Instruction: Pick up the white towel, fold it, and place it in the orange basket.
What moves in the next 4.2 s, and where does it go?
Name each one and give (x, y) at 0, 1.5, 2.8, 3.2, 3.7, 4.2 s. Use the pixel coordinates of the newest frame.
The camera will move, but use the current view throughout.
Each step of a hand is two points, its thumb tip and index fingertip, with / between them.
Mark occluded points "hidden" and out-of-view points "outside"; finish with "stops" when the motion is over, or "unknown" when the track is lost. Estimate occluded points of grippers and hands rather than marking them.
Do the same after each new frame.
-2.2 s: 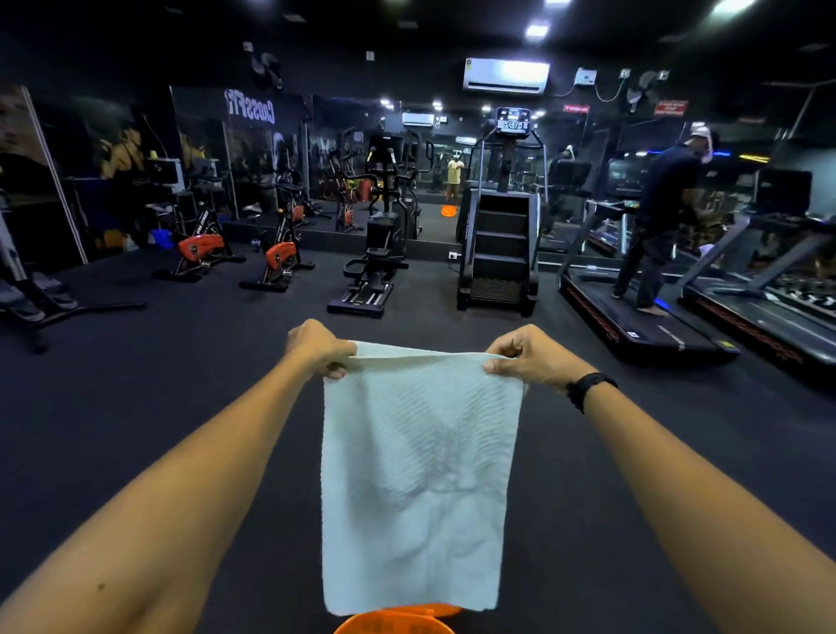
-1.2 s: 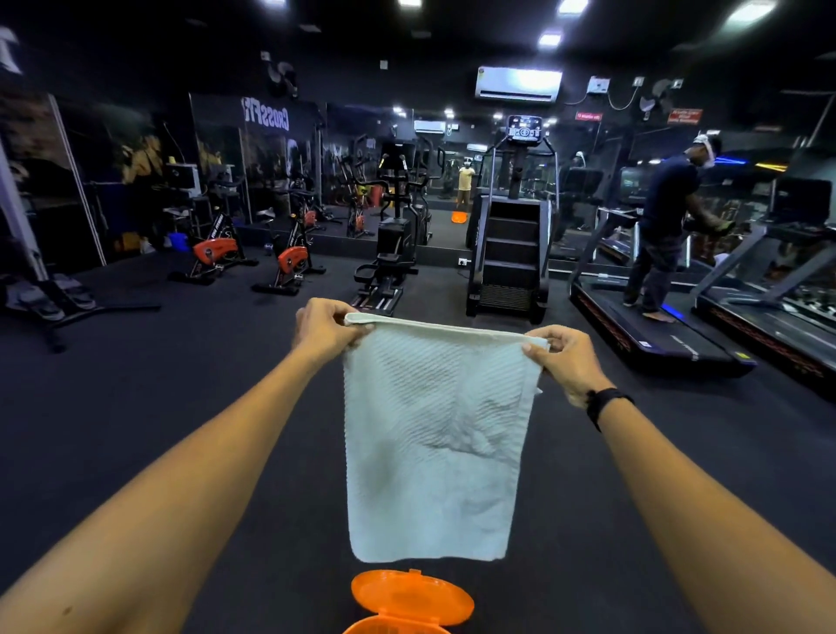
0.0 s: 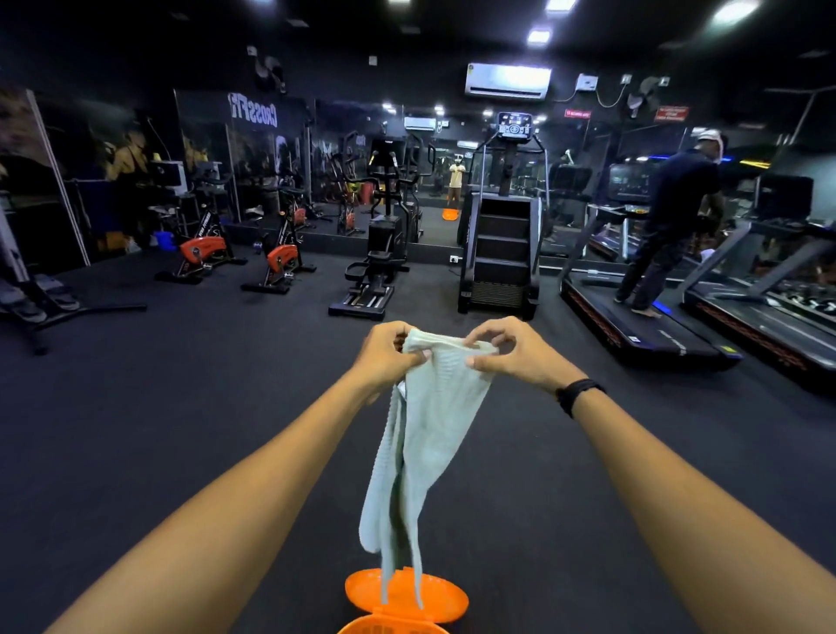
white towel: (421, 438) (430, 418) (445, 391) (439, 385) (441, 397) (445, 374)
left hand: (428, 359)/(425, 346) (422, 358)/(421, 362) (416, 363)/(409, 358) (404, 382)/(406, 353) (401, 376)/(424, 370) (419, 382)/(416, 345)
right hand: (464, 360)/(468, 345) (467, 365)/(461, 354) (469, 369)/(460, 362) (477, 394)/(459, 362) (459, 393)/(454, 373) (469, 366)/(465, 353)

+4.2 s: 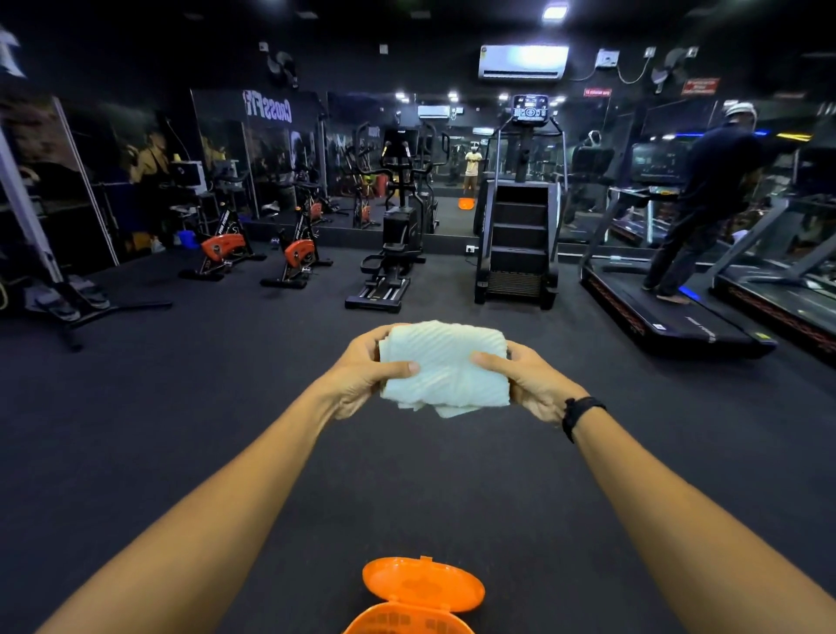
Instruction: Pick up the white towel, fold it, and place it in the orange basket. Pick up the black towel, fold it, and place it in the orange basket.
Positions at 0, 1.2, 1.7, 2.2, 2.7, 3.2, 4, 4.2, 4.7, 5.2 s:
white towel: (444, 366) (458, 495) outside outside outside hidden hidden hidden hidden hidden
left hand: (419, 375)/(417, 337) (355, 463)/(348, 446) (372, 567)/(372, 553) outside/(393, 621) (390, 496)/(383, 479) (354, 336)/(338, 319) outside outside outside outside
right hand: (470, 357)/(468, 344) (455, 470)/(479, 455) (451, 620)/(459, 598) outside/(465, 610) (446, 485)/(457, 470) (431, 323)/(441, 312) (122, 305)/(142, 278) outside outside outside

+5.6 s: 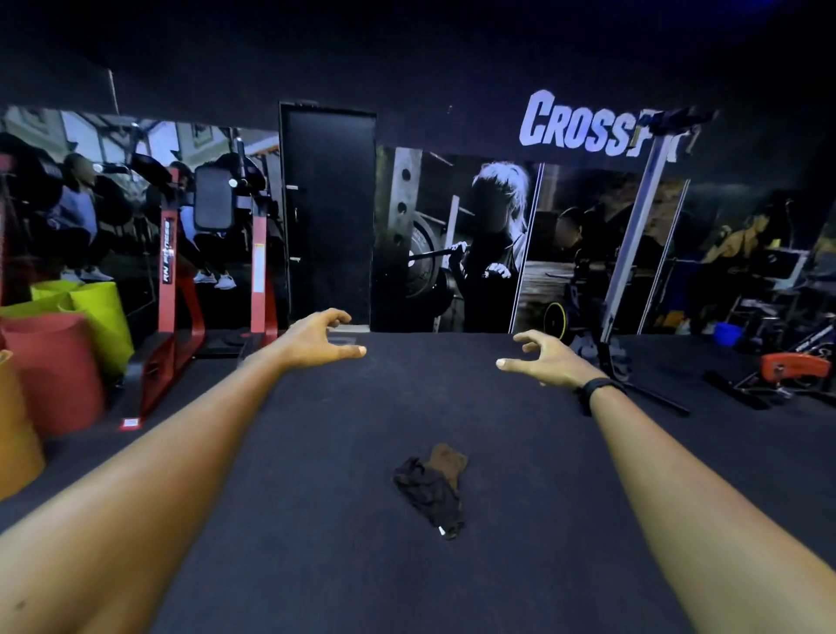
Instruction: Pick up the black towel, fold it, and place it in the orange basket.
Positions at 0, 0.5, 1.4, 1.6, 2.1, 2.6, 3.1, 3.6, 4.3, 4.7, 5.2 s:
black towel: (428, 494) (428, 494) (428, 494) (428, 494) (428, 494) (430, 485) (432, 477) (475, 380) (520, 298) (523, 333) (508, 503)
left hand: (365, 352)/(350, 323) (398, 294)/(388, 283) (431, 336)/(427, 333) (433, 358)/(430, 357) (435, 431)/(433, 430) unknown
right hand: (495, 360)/(510, 340) (472, 302)/(484, 296) (466, 340)/(474, 342) (466, 369)/(473, 372) (466, 452)/(470, 455) unknown

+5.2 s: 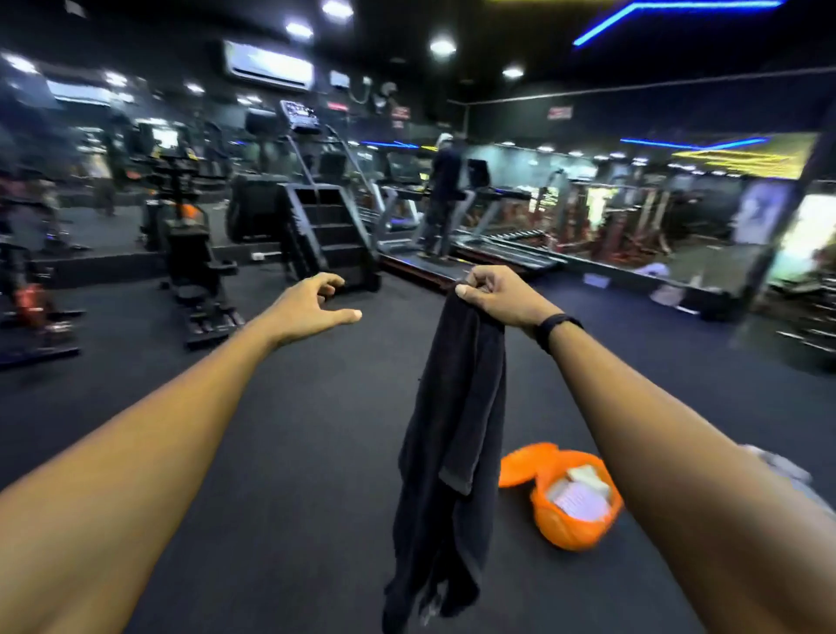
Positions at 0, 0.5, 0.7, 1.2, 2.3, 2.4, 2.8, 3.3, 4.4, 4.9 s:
black towel: (451, 451) (695, 433) (753, 432) (799, 396) (728, 289) (723, 287) (716, 270) (743, 274) (702, 269) (701, 287)
left hand: (361, 316)/(346, 288) (600, 320)/(587, 300) (640, 310)/(628, 294) (704, 303)/(694, 291) (686, 270)/(674, 272) (673, 265)/(665, 269) (645, 233)/(646, 238) (664, 256)/(657, 260) (629, 210)/(637, 220) (613, 246)/(624, 249)
right hand: (455, 290)/(477, 297) (712, 316)/(728, 327) (771, 317)/(783, 325) (813, 309)/(823, 316) (678, 260)/(672, 253) (677, 264)/(672, 257) (655, 267)/(660, 263) (664, 248)/(666, 236) (643, 283)/(642, 283) (642, 263)/(642, 260)

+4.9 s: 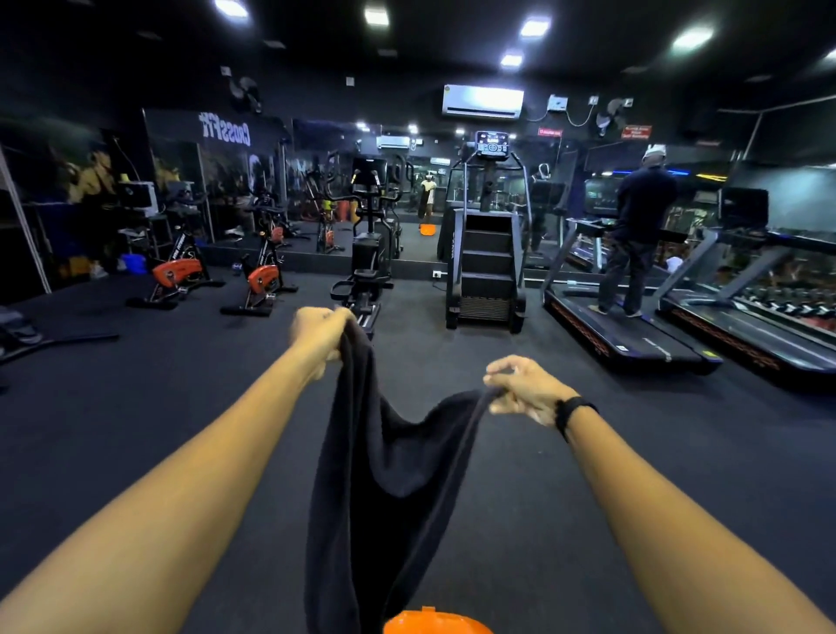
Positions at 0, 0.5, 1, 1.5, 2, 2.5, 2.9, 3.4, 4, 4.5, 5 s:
black towel: (385, 484) (440, 506) (431, 512) (405, 483) (438, 478) (449, 520) (463, 463) (448, 506) (437, 473) (440, 463) (443, 469)
left hand: (344, 314)/(341, 325) (427, 345)/(432, 365) (427, 329)/(430, 356) (389, 357)/(373, 336) (371, 350)/(356, 349) (396, 382)/(388, 367) (442, 415)/(425, 405) (421, 372)/(418, 379) (386, 364)/(393, 360) (382, 351)/(388, 341) (378, 354)/(377, 343)
right hand: (491, 378)/(495, 372) (438, 356)/(427, 358) (446, 426)/(469, 417) (509, 370)/(521, 380) (515, 346)/(532, 348) (534, 409)/(546, 398) (504, 416)/(498, 383) (513, 369)/(496, 381) (514, 373)/(504, 370) (510, 379)/(503, 372) (521, 350)/(513, 357)

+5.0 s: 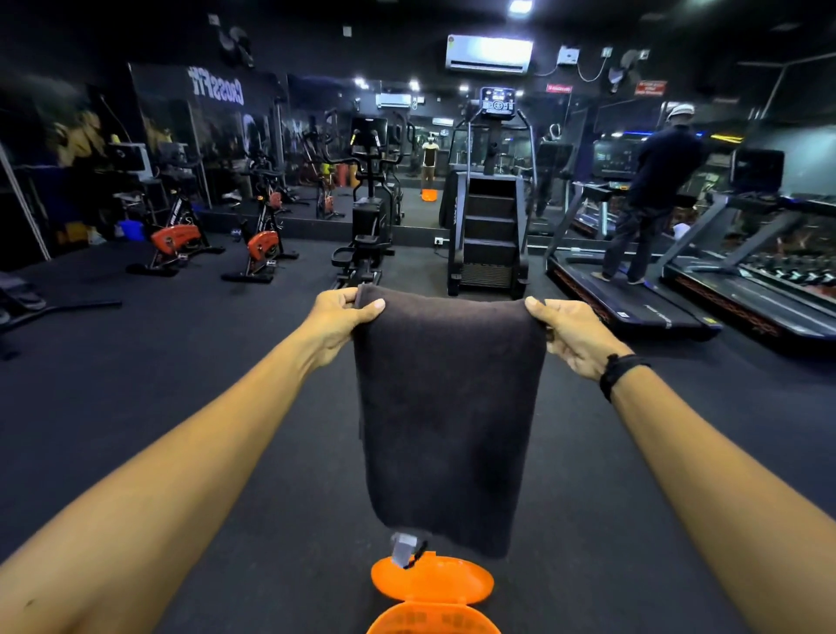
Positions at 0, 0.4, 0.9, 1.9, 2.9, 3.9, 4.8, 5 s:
black towel: (447, 416) (440, 413) (441, 442) (448, 385) (465, 398) (463, 327) (518, 440) (509, 469)
left hand: (383, 307)/(382, 297) (386, 322)/(369, 295) (388, 360)/(378, 358) (401, 338)/(383, 296) (453, 312)/(452, 326) (406, 314)/(402, 312) (391, 420)/(373, 398) (388, 441)/(374, 425)
right hand: (524, 304)/(517, 310) (518, 327)/(531, 307) (521, 365)/(533, 365) (514, 351)/(537, 311) (456, 344)/(469, 332) (518, 327)/(514, 326) (513, 401)/(533, 401) (510, 443)/(530, 439)

